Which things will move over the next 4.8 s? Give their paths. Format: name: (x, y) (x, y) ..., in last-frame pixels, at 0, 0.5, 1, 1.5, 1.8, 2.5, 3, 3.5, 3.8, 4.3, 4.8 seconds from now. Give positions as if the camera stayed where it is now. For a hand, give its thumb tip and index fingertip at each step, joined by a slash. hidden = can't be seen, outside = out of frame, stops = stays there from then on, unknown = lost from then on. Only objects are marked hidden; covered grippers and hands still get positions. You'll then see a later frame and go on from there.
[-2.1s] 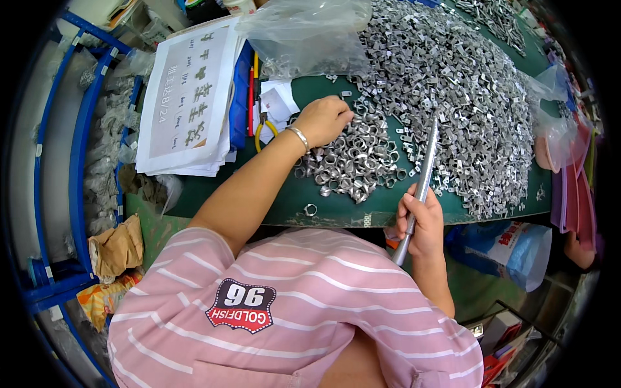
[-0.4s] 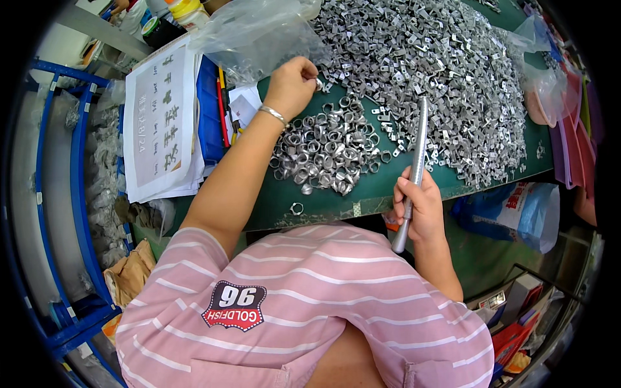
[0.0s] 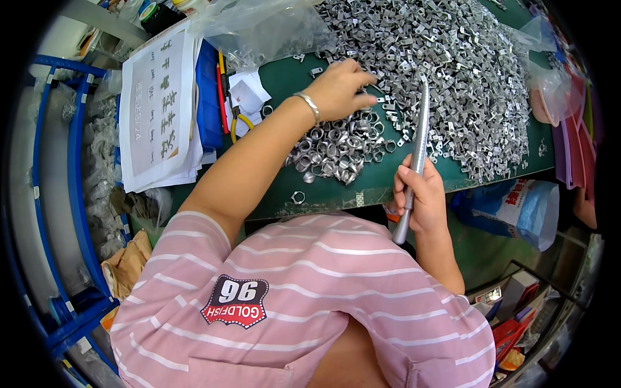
tapered metal ring mandrel: (417, 163) (414, 164) (420, 159) (417, 167) (413, 169) (356, 164) (349, 173) (344, 175) (383, 159) (368, 163) (352, 147)
silver ring: hidden hidden hidden hidden (327, 119) (316, 117) (322, 150) (329, 163) (281, 141) hidden hidden
silver ring: hidden hidden hidden hidden hidden hidden hidden hidden hidden (308, 168) (329, 174)
left hand: (368, 96)/(369, 83) (336, 113)/(337, 108) (333, 134)/(340, 133) (350, 152)/(352, 143) (326, 122)/(328, 117) (307, 123)/(317, 110) (318, 158)/(324, 141) (326, 174)/(326, 151) (277, 130)/(280, 118) (301, 168)/(302, 166) (319, 163)/(324, 159)
right hand: (403, 168)/(406, 166) (400, 167)/(404, 165) (404, 165)/(406, 159) (401, 173)/(404, 167) (399, 175)/(402, 168) (363, 206)/(363, 191) (360, 208)/(360, 190) (357, 207)/(355, 185) (383, 194)/(382, 175) (374, 199)/(373, 180) (337, 184)/(346, 169)

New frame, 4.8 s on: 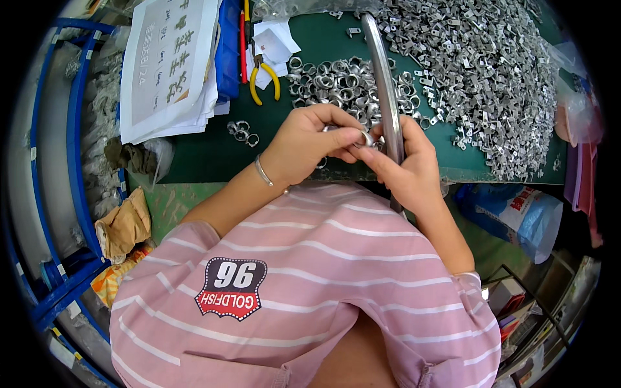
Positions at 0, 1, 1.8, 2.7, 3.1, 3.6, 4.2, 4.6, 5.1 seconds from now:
tapered metal ring mandrel: (390, 114) (460, 128) (370, 146) (349, 155) (376, 142) (396, 134) (376, 140) (372, 142) (370, 149)
silver ring: (364, 140) (432, 149) stops
silver ring: hidden hidden (316, 115) (337, 145) (273, 74) hidden hidden hidden hidden
silver ring: hidden hidden hidden hidden hidden (330, 127) (315, 106) (319, 107) (323, 111)
left hand: (351, 125)/(356, 123) (312, 144)/(308, 137) (302, 107)/(321, 98) (339, 166)/(339, 135) (277, 86)/(284, 73) (327, 129)/(326, 121) (299, 104)/(317, 93) (303, 114)/(315, 91) (310, 117)/(320, 94)
right hand: (368, 152)/(379, 138) (443, 151)/(450, 144) (382, 183)/(385, 159) (366, 190)/(362, 160) (386, 180)/(387, 151) (397, 173)/(400, 147) (383, 178)/(386, 150) (382, 182)/(384, 153) (382, 186)/(381, 155)

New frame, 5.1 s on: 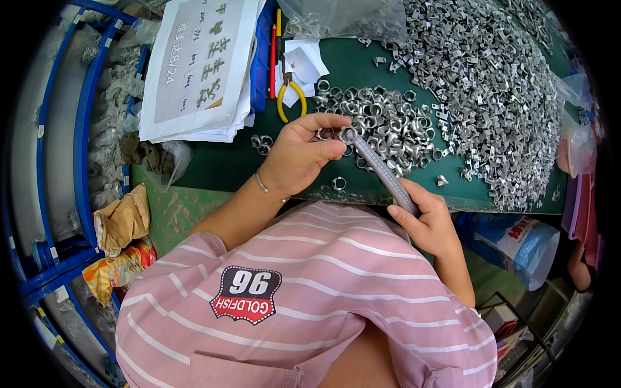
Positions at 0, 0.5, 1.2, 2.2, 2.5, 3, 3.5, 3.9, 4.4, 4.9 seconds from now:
tapered metal ring mandrel: (385, 175) (379, 174) (409, 163) (369, 175) (365, 180) (405, 160) (398, 160) (399, 151) (395, 147) (384, 146)
silver ring: (347, 136) (366, 158) hidden hidden hidden hidden hidden hidden hidden hidden
left hand: (335, 140)/(345, 120) (357, 164)/(363, 148) (320, 128)/(327, 120) (356, 172)/(354, 150) (354, 184)/(354, 158) (328, 143)/(334, 131) (340, 144)/(339, 140) (351, 136)/(346, 129) (355, 108)/(357, 117) (350, 119)/(358, 117)
right hand: (393, 210)/(395, 181) (389, 207)/(391, 178) (407, 198)/(412, 172) (383, 205)/(384, 174) (381, 212)/(378, 182) (406, 201)/(409, 175) (399, 195)/(402, 169) (400, 188)/(399, 166) (397, 182)/(395, 158) (383, 185)/(384, 170)

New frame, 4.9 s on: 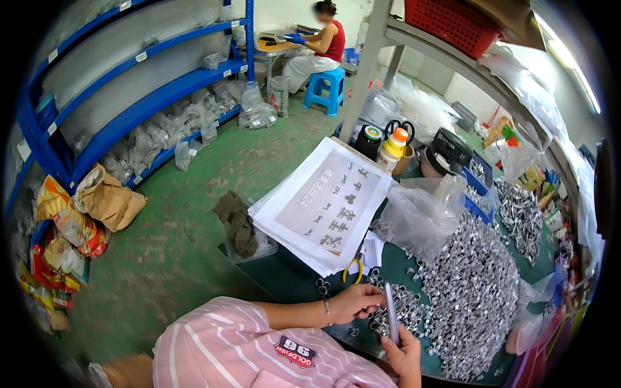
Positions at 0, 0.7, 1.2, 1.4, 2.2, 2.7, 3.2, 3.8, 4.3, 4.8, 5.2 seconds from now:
tapered metal ring mandrel: (393, 318) (384, 331) (372, 333) (402, 336) (391, 336) (383, 337) (375, 330) (373, 330) (381, 329) (402, 332) (393, 331)
left hand: (384, 297)/(387, 297) (374, 313)/(379, 306) (373, 327)/(375, 320) (362, 277)/(363, 286) (371, 315)/(376, 302) (375, 313)/(377, 301) (373, 323)/(375, 310) (370, 330)/(372, 317) (379, 318)/(378, 311) (360, 303)/(357, 296) (369, 292)/(370, 294)
right hand: (383, 339)/(386, 332) (382, 352)/(390, 335) (375, 354)/(380, 337) (393, 357)/(398, 344) (385, 357)/(391, 344) (380, 358)/(387, 342) (375, 351)/(381, 334) (376, 352)/(381, 334) (380, 352)/(387, 335) (392, 352)/(401, 337) (387, 353)/(394, 338)

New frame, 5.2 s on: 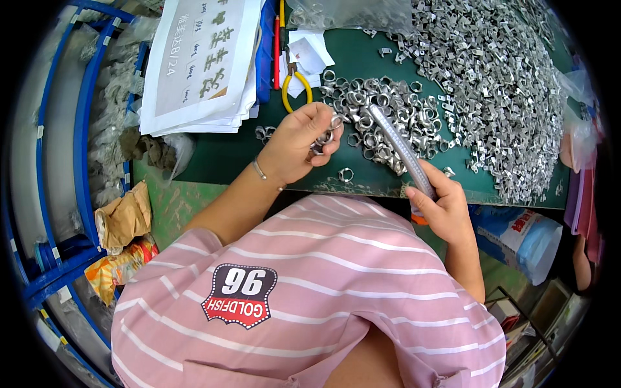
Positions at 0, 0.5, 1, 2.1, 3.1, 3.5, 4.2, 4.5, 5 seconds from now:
tapered metal ring mandrel: (406, 154) (378, 160) (371, 160) (455, 151) (399, 150) (383, 158) (376, 159) (397, 151) (405, 154)
silver ring: (336, 121) (355, 137) (360, 148) hidden hidden hidden hidden hidden hidden
silver ring: hidden hidden hidden hidden (346, 112) (346, 112) (361, 142) hidden hidden
left hand: (328, 114)/(334, 115) (351, 142)/(356, 129) (361, 164)/(358, 141) outside (333, 102)/(345, 98) (338, 122)/(347, 105) (355, 154)/(359, 124) (314, 93)/(315, 91) (338, 121)/(346, 120)
right hand: (410, 193)/(412, 164) (392, 196)/(390, 165) (388, 190)/(387, 159) (444, 182)/(452, 157) (403, 189)/(405, 160) (393, 193)/(394, 162) (388, 192)/(387, 160) (405, 190)/(407, 159) (410, 191)/(413, 162)

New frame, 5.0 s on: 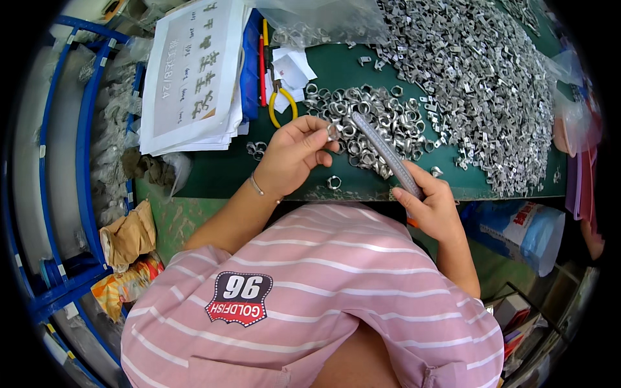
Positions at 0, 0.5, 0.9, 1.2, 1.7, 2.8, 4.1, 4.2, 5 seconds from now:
tapered metal ring mandrel: (390, 157) (374, 164) (360, 164) (359, 170) (401, 158) (365, 164) (392, 154) (391, 154) (374, 163)
silver ring: (333, 132) (334, 130) (346, 151) (345, 158) hidden hidden hidden hidden hidden
left hand: (321, 132)/(329, 130) (320, 131)/(330, 118) (337, 155)/(342, 138) (342, 166)/(347, 151) (316, 118)/(313, 113) (344, 154)/(346, 138) (311, 129)/(313, 123) (311, 128)/(313, 122) (320, 128)/(326, 108)
right hand: (397, 193)/(399, 164) (386, 198)/(385, 167) (375, 195)/(373, 164) (374, 199)/(370, 168) (404, 191)/(407, 164) (379, 195)/(378, 165) (399, 190)/(400, 161) (398, 190)/(399, 161) (387, 194)/(385, 165)

